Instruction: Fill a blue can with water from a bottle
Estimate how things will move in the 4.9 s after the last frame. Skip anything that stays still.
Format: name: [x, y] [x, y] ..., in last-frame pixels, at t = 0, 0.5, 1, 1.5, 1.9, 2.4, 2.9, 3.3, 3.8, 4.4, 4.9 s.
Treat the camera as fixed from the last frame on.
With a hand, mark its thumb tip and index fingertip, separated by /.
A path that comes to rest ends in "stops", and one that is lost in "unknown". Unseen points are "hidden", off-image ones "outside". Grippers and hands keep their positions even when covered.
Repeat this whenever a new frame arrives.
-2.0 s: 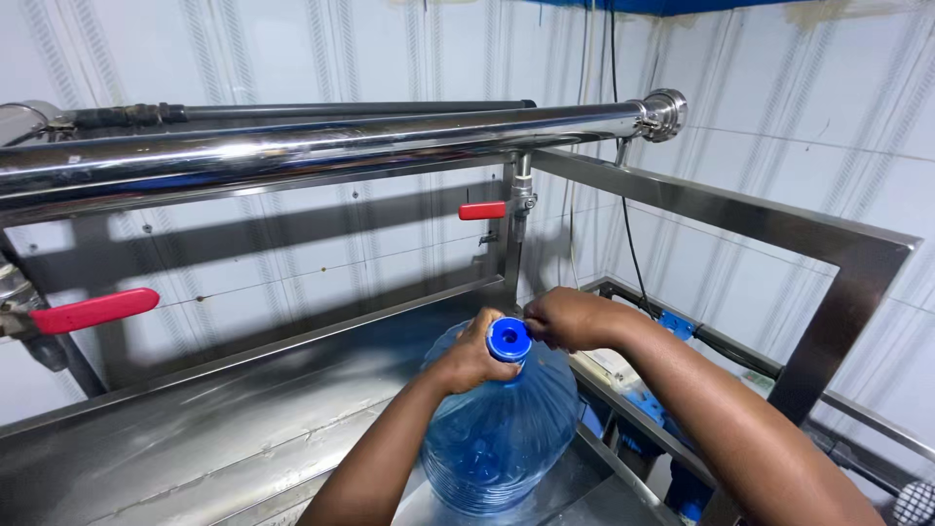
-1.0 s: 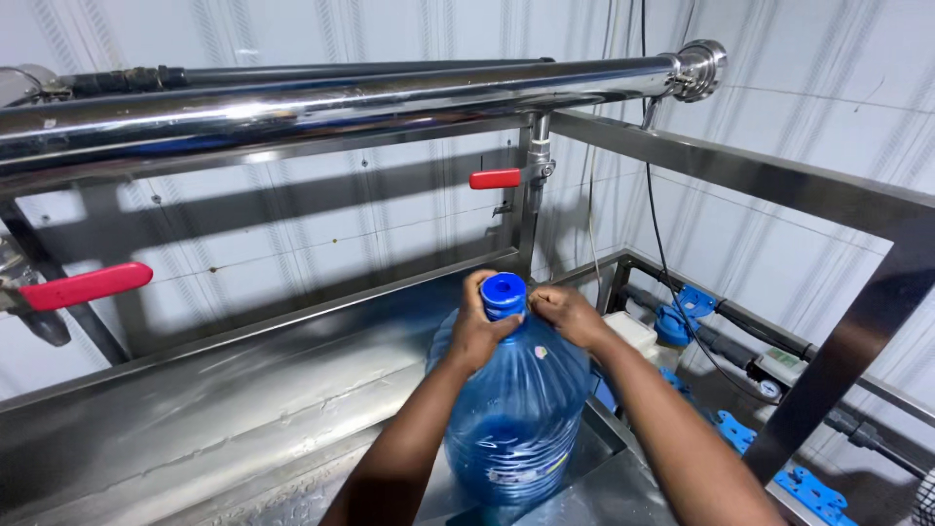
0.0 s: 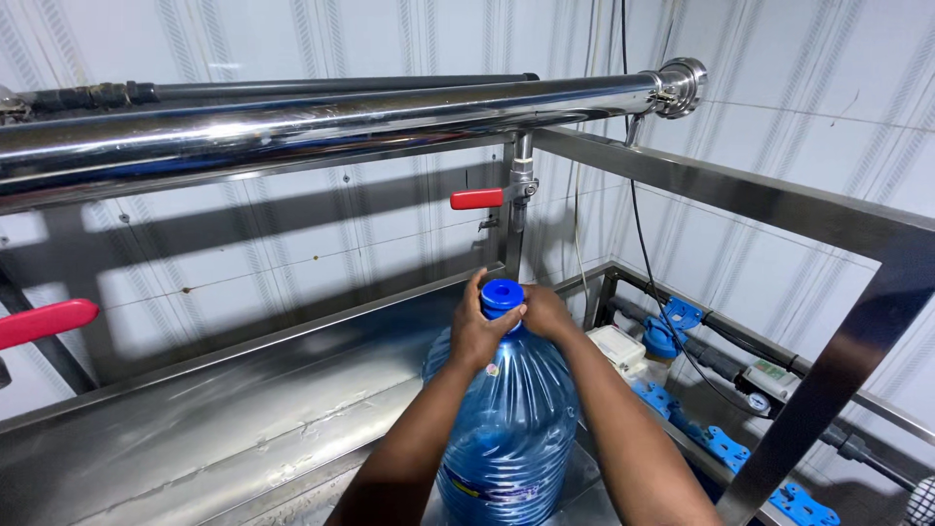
large blue water jug: [503, 424] [501, 423] [498, 429] [493, 425] [494, 421] [475, 417] [476, 412] [485, 414] [483, 411] stops
blue jug cap: [501, 295] [503, 302] [489, 303] [488, 290] [491, 292] [465, 287] [467, 285] [486, 288] [482, 283] [465, 276] [472, 281]
blue plastic cap seal: [500, 311] [502, 323] [488, 324] [485, 313] [497, 313] [472, 310] [467, 307] [485, 309] [481, 304] [465, 296] [472, 301]
left hand: [522, 308]/[482, 269] [477, 296]/[490, 271] [457, 325]/[466, 310] [452, 356]/[448, 328] [497, 310]/[492, 318] [460, 304]/[461, 307] [490, 321]/[456, 281] [492, 330]/[468, 285] [475, 317]/[463, 292] [482, 309]/[453, 269] [483, 297]/[453, 278]
right hand: [509, 298]/[510, 304] [516, 308]/[512, 308] [510, 311]/[517, 322] [524, 300]/[530, 310] [532, 307]/[538, 317] [521, 311]/[528, 316] [485, 295]/[483, 287] [509, 291]/[507, 280] [503, 313]/[502, 289] [495, 339]/[482, 301] [501, 331]/[498, 304]

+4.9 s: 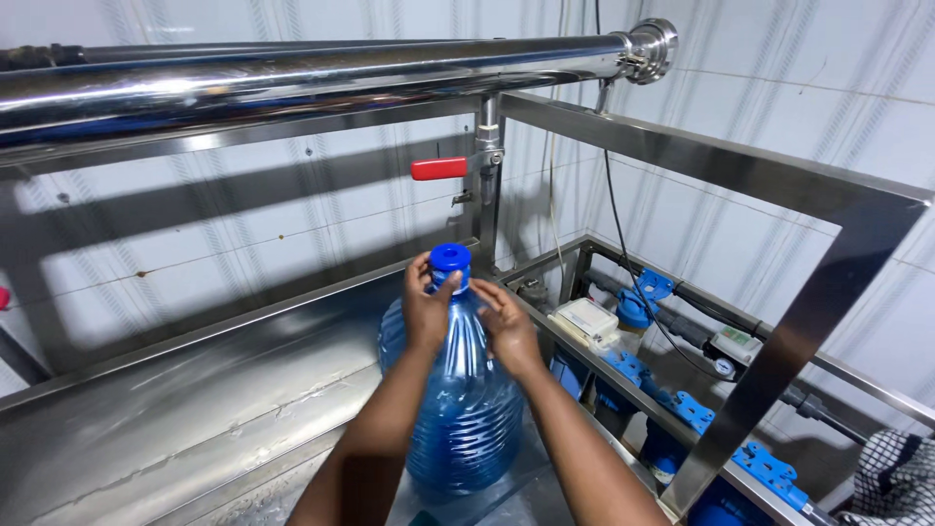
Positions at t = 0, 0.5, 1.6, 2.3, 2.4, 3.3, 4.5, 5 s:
large blue water jug: [457, 384] [462, 400] [452, 398] [451, 406] [452, 407] [437, 421] [441, 420] [443, 416]
blue jug cap: [449, 259] [480, 273] [433, 274] [428, 290] [431, 292] [408, 315] [420, 307] [420, 304]
blue plastic cap seal: [449, 279] [478, 295] [435, 297] [429, 315] [430, 317] [421, 337] [433, 330] [432, 327]
left hand: [460, 274]/[429, 255] [487, 311]/[463, 285] [440, 310]/[424, 263] [460, 298]/[406, 281] [462, 300]/[413, 276] [421, 357]/[422, 289] [433, 344]/[432, 282] [440, 341]/[435, 282]
right hand: [479, 309]/[475, 281] [482, 248]/[472, 256] [447, 325]/[448, 286] [456, 328]/[440, 295] [449, 333]/[449, 299] [432, 315]/[423, 311] [447, 315]/[447, 309] [438, 323]/[442, 309]

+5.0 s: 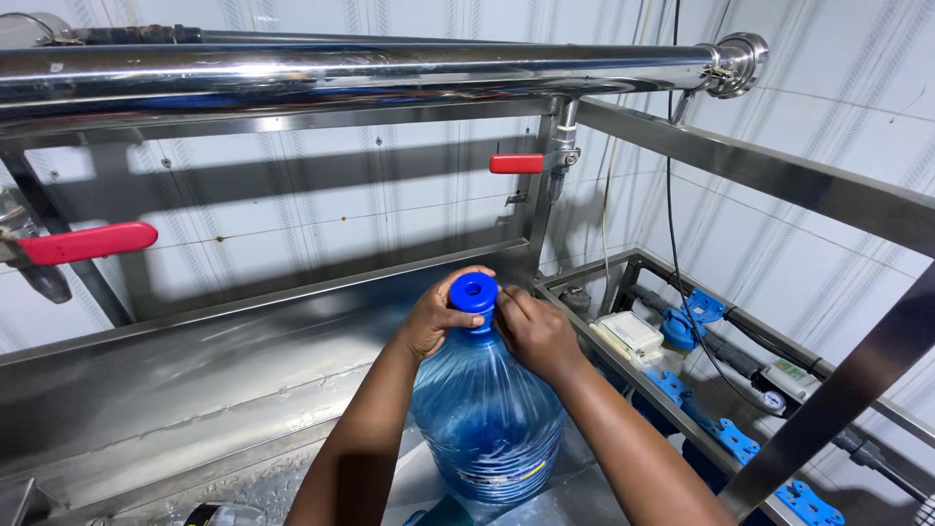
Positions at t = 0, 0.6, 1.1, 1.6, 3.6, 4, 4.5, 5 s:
large blue water jug: [486, 397] [514, 376] stops
blue jug cap: [472, 292] [527, 262] stops
green-handled scissors: hidden hidden hidden hidden outside outside outside [575, 400]
blue plastic cap seal: [481, 316] [524, 285] stops
left hand: [489, 328]/[489, 272] [490, 361]/[484, 324] [371, 473]/[368, 456] [499, 496]/[489, 456] outside outside outside [578, 401]/[578, 406]
right hand: [492, 309]/[496, 297] [513, 325]/[516, 329] [383, 520]/[383, 448] outside/[517, 504] outside outside outside [596, 405]/[588, 419]

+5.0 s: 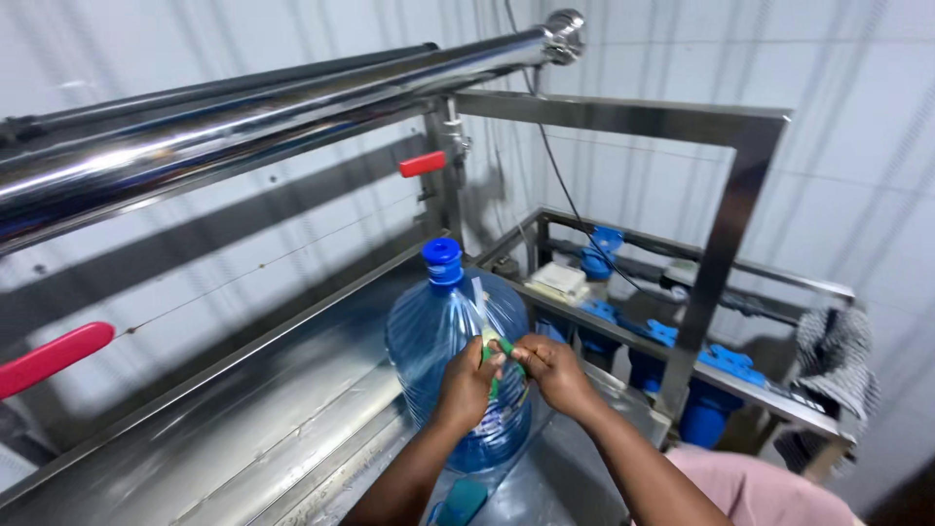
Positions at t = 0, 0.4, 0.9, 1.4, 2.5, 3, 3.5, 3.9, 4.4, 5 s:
large blue water jug: [460, 362] [460, 362] [472, 370] [466, 380] [466, 382] [464, 374] [465, 369] [461, 370] [467, 382] [473, 380]
blue jug cap: [441, 253] [441, 253] [442, 261] [434, 266] [435, 266] [440, 258] [441, 259] [437, 261] [433, 286] [453, 261]
green-handled scissors: [494, 351] [503, 294] [493, 249] [489, 254] [458, 267] [511, 391] [544, 469] [575, 466] stops
blue plastic cap seal: [444, 272] [444, 272] [445, 281] [439, 285] [432, 288] [443, 282] [440, 282] [436, 284] [430, 313] [450, 287]
left hand: [500, 351]/[502, 356] [477, 305]/[470, 299] [478, 285]/[434, 256] [456, 303]/[430, 270] [458, 299]/[431, 266] [470, 295]/[424, 260] [457, 274]/[419, 264] [425, 286]/[414, 274] [412, 279]/[423, 275] [469, 283]/[436, 257]
right hand: [514, 349]/[512, 363] [512, 289]/[505, 289] [487, 262]/[507, 266] [489, 263]/[508, 266] [443, 286]/[463, 285] [452, 354]/[461, 349] [545, 487]/[548, 474] [521, 380]/[522, 383] [438, 299]/[435, 256] [471, 261]/[463, 270]

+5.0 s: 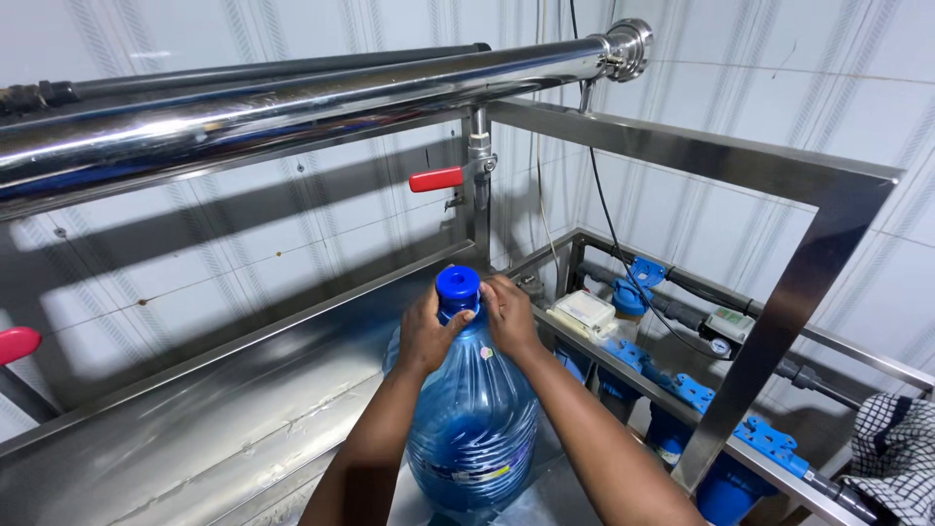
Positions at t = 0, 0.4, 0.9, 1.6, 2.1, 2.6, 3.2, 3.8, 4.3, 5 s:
large blue water jug: [469, 409] [462, 408] [460, 409] [459, 404] [459, 396] [465, 397] [483, 387] [487, 374] stops
blue jug cap: [457, 283] [442, 284] [438, 283] [439, 276] [437, 275] [436, 259] [592, 456] [585, 453] stops
red valve handle: [435, 180] [435, 180] [435, 180] [435, 180] [435, 180] [435, 180] [435, 180] [447, 178] [477, 200] [487, 202]
blue plastic cap seal: [456, 307] [447, 307] [401, 278] [409, 292] [439, 252] [439, 260] [439, 269] hidden hidden hidden
left hand: [474, 308]/[445, 272] [446, 296]/[435, 263] [444, 300]/[427, 275] [457, 308]/[425, 307] [447, 290]/[452, 266] [445, 287]/[452, 270] [483, 317]/[449, 279] [462, 200]/[435, 167] [467, 210]/[459, 213] [480, 214]/[485, 230]
right hand: [480, 284]/[471, 291] [466, 285]/[465, 297] [482, 294]/[491, 306] [456, 269]/[453, 251] [445, 290]/[430, 266] [449, 259]/[438, 255] [606, 444]/[605, 444] [466, 267]/[481, 231] [479, 251]/[495, 234] [462, 258]/[480, 240]

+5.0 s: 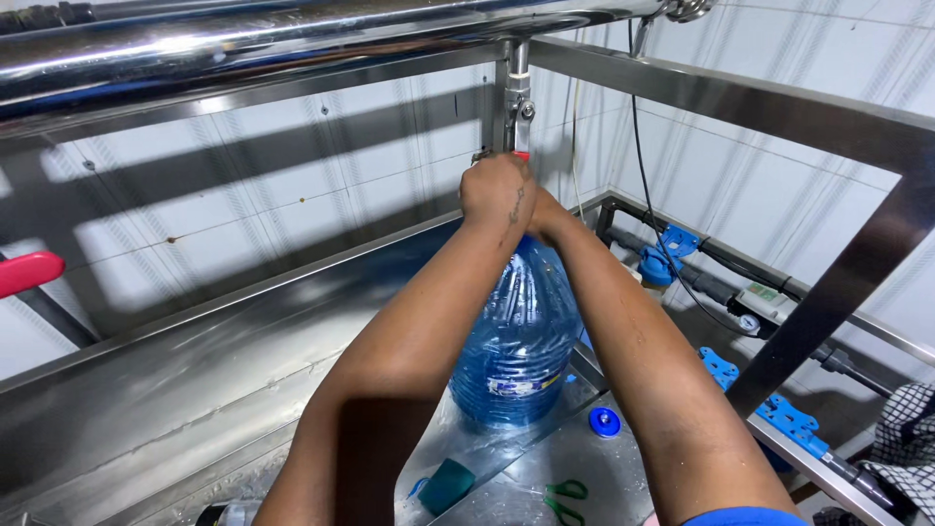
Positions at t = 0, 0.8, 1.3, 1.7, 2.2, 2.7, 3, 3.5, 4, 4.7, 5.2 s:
large blue water jug: [514, 336] [506, 337] [522, 340] [505, 347] [501, 348] [506, 344] [508, 346] [451, 357] [422, 335] [500, 301] [395, 320]
red valve handle: [520, 158] [521, 163] [518, 166] [514, 163] [514, 164] [513, 161] [519, 158] [472, 116] stops
blue plastic cap seal: hidden hidden hidden hidden hidden hidden hidden [319, 368] [323, 469] [368, 446] [262, 457]
left hand: [511, 170]/[515, 188] [509, 177]/[509, 189] [514, 168]/[513, 187] [526, 173]/[507, 187] [531, 175]/[508, 188] [533, 172]/[505, 185] [519, 158]/[502, 172] [326, 325]/[300, 288] [345, 428]/[269, 373] [420, 427]/[349, 399] [298, 427]/[234, 374]
right hand: [489, 217]/[509, 199] [494, 227]/[505, 203] [522, 216]/[524, 192] [494, 215]/[500, 205] [487, 224]/[499, 210] [487, 211]/[505, 193] [482, 214]/[505, 196] [465, 272]/[496, 243] [563, 338]/[564, 337] [558, 318]/[558, 321] [560, 285]/[560, 292]

